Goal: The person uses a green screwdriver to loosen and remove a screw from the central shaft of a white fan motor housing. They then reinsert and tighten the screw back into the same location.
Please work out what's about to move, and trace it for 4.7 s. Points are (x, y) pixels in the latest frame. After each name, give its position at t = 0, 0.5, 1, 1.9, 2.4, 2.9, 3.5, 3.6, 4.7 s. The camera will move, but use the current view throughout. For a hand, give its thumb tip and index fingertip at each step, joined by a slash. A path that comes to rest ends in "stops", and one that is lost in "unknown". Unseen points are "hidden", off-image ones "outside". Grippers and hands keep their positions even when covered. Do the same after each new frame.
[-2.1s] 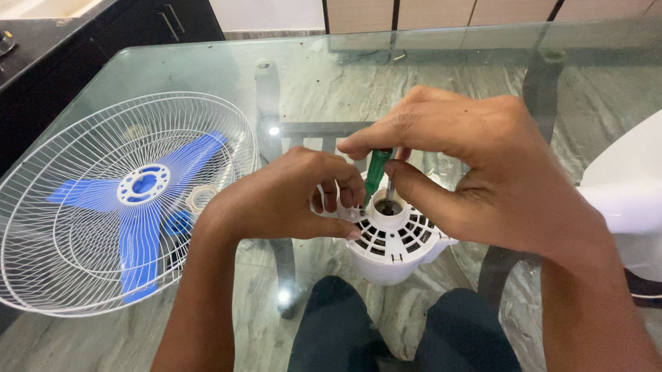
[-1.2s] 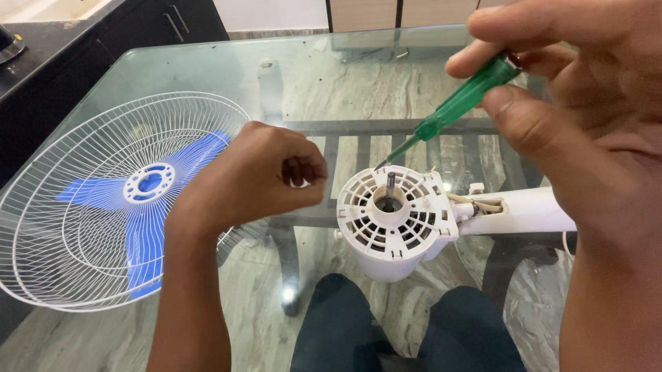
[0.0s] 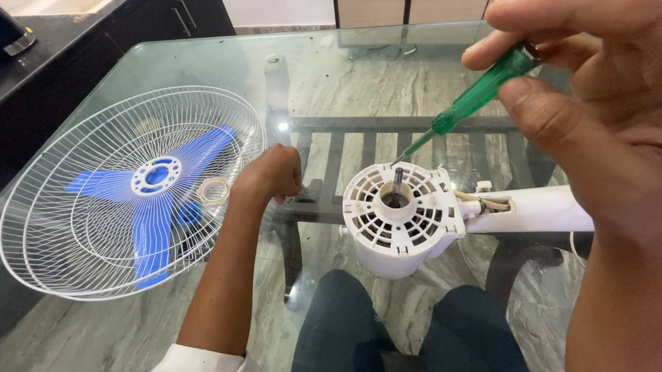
green screwdriver: (468, 104) (474, 100) (481, 100) (433, 120) (434, 127) (614, 109) (619, 31) (604, 33) (416, 159)
white fan body with motor housing: (401, 219) (401, 219) (401, 219) (411, 216) (415, 212) (422, 216) (413, 213) (411, 214) (419, 211)
left hand: (288, 190)/(291, 190) (300, 186)/(298, 185) (339, 106)/(332, 109) (377, 193)/(389, 170) (392, 225)/(411, 180) (446, 236)/(473, 195) (439, 201)/(431, 167) (437, 195)/(426, 162) (419, 227)/(381, 161)
right hand: (515, 93)/(519, 56) (506, 91)/(511, 49) (508, 86)/(516, 48) (431, 93)/(448, 62) (431, 108)/(445, 76) (581, 46)/(553, 38) (585, 37)/(571, 23) (578, 39)/(561, 24) (410, 135)/(417, 89)

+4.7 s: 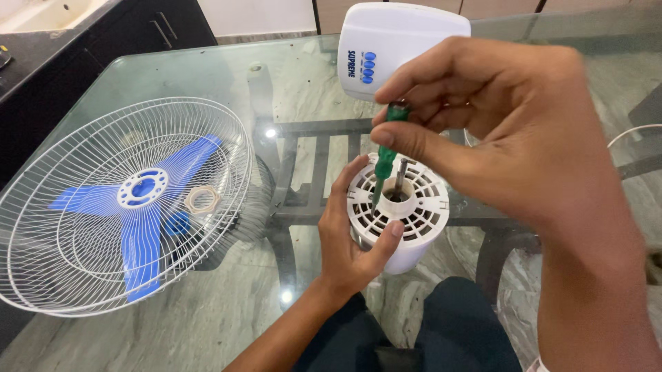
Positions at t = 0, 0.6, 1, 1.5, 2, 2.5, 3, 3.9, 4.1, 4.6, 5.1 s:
green screwdriver: (387, 155) (373, 158) (372, 157) (371, 159) (377, 156) (370, 157) (365, 181) (381, 151) (375, 152) stops
left hand: (400, 223)/(360, 159) (395, 259)/(349, 174) stops
right hand: (380, 132)/(384, 87) (364, 148)/(366, 121) (366, 145)/(369, 112) (361, 147)/(363, 118) (378, 144)/(378, 118) (373, 138)/(360, 116) (390, 181)/(340, 179) (368, 151)/(365, 114) (361, 153)/(359, 118) (368, 153)/(360, 122) (368, 157)/(360, 124)

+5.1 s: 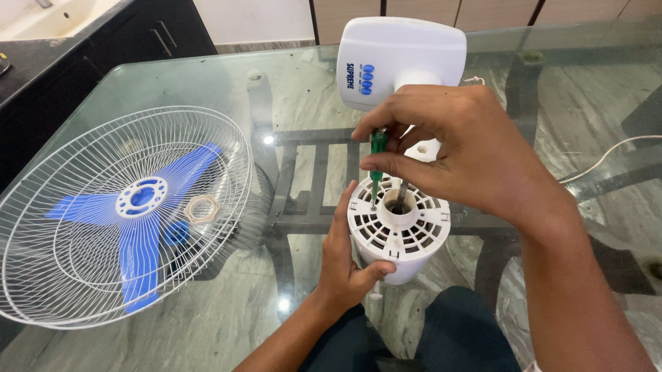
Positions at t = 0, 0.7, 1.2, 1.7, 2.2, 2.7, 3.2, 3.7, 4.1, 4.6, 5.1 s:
green screwdriver: (376, 165) (377, 168) (377, 170) (375, 170) (363, 176) (373, 180) (373, 168) (371, 174) (373, 177) (367, 182) (378, 171)
left hand: (396, 266)/(352, 185) (394, 267)/(352, 185) (395, 267)/(353, 186) (397, 268)/(353, 185) (394, 267)/(353, 185) (394, 255)/(362, 199) stops
right hand: (368, 166)/(360, 134) (370, 169)/(360, 137) (369, 169)/(359, 138) (369, 167)/(354, 134) (376, 183)/(327, 155) (366, 176)/(361, 138) (379, 159)/(351, 137) (357, 184)/(344, 155) (365, 180)/(360, 147) (379, 182)/(349, 166) (358, 168)/(353, 146)

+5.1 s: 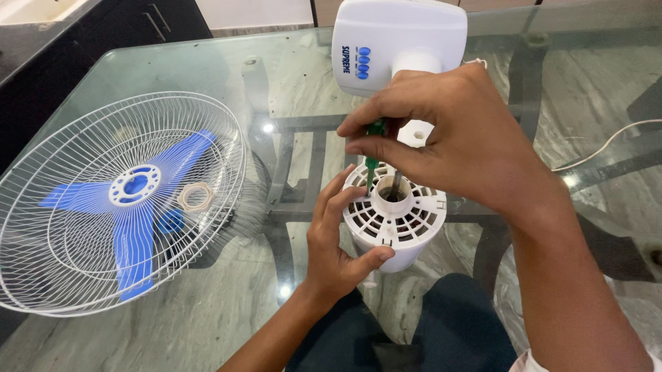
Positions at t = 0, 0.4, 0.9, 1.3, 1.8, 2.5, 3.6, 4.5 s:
green screwdriver: (372, 157) (369, 160) (367, 156) (358, 166) (359, 168) (362, 161) (370, 158) (372, 159)
right hand: (352, 154)/(347, 130) (356, 161)/(326, 133) (360, 143)/(367, 115) (353, 166)/(358, 138) (366, 166)/(347, 148) (352, 160)/(349, 131) (361, 153)/(347, 129) (372, 150)/(345, 127)

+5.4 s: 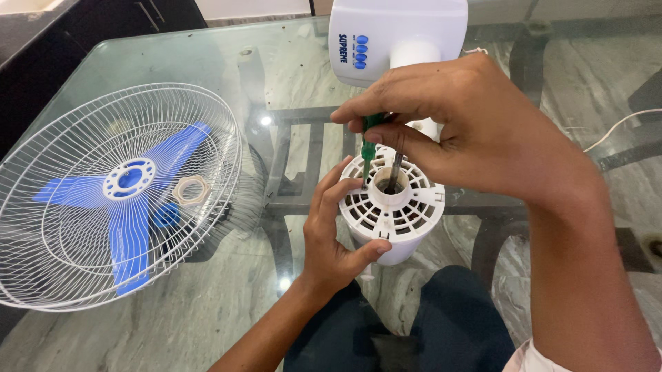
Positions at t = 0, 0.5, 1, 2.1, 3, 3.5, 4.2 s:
green screwdriver: (369, 148) (379, 144) (361, 149) (371, 145) (361, 142) (364, 148) (371, 133)
left hand: (392, 246)/(359, 179) (392, 244)/(360, 179) (361, 224)/(361, 178) (374, 167)/(375, 154) (368, 164)/(374, 147) (385, 168)/(366, 153) (392, 171)/(388, 129)
right hand: (370, 141)/(342, 115) (386, 139)/(360, 112) (365, 141)/(328, 119) (355, 131)/(367, 102) (363, 154)/(327, 123) (348, 143)/(363, 108) (340, 151)/(354, 121)

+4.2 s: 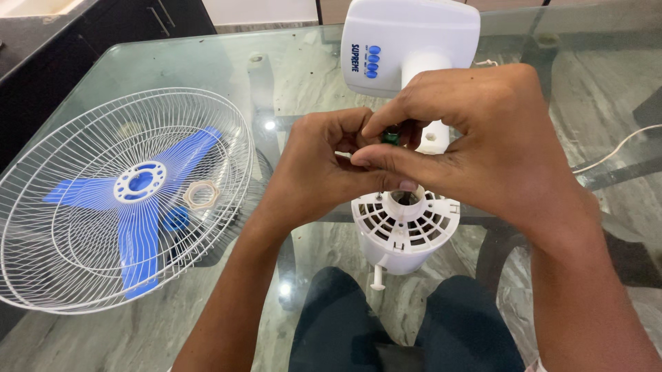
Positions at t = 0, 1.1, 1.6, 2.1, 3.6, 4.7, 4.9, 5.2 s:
green screwdriver: (388, 147) (388, 153) (382, 157) (379, 154) (394, 150) (367, 150) (375, 154) (382, 157)
left hand: (407, 184)/(404, 143) (407, 180)/(399, 146) (408, 180)/(402, 138) (400, 166)/(389, 137) (398, 184)/(397, 164) (383, 181)/(384, 160) (392, 175)/(380, 161) (395, 179)/(390, 157)
right hand: (359, 165)/(374, 136) (358, 160)/(375, 133) (372, 163)/(366, 140) (380, 146)/(350, 126) (356, 167)/(372, 145) (364, 159)/(348, 131) (375, 146)/(354, 120) (384, 149)/(367, 123)

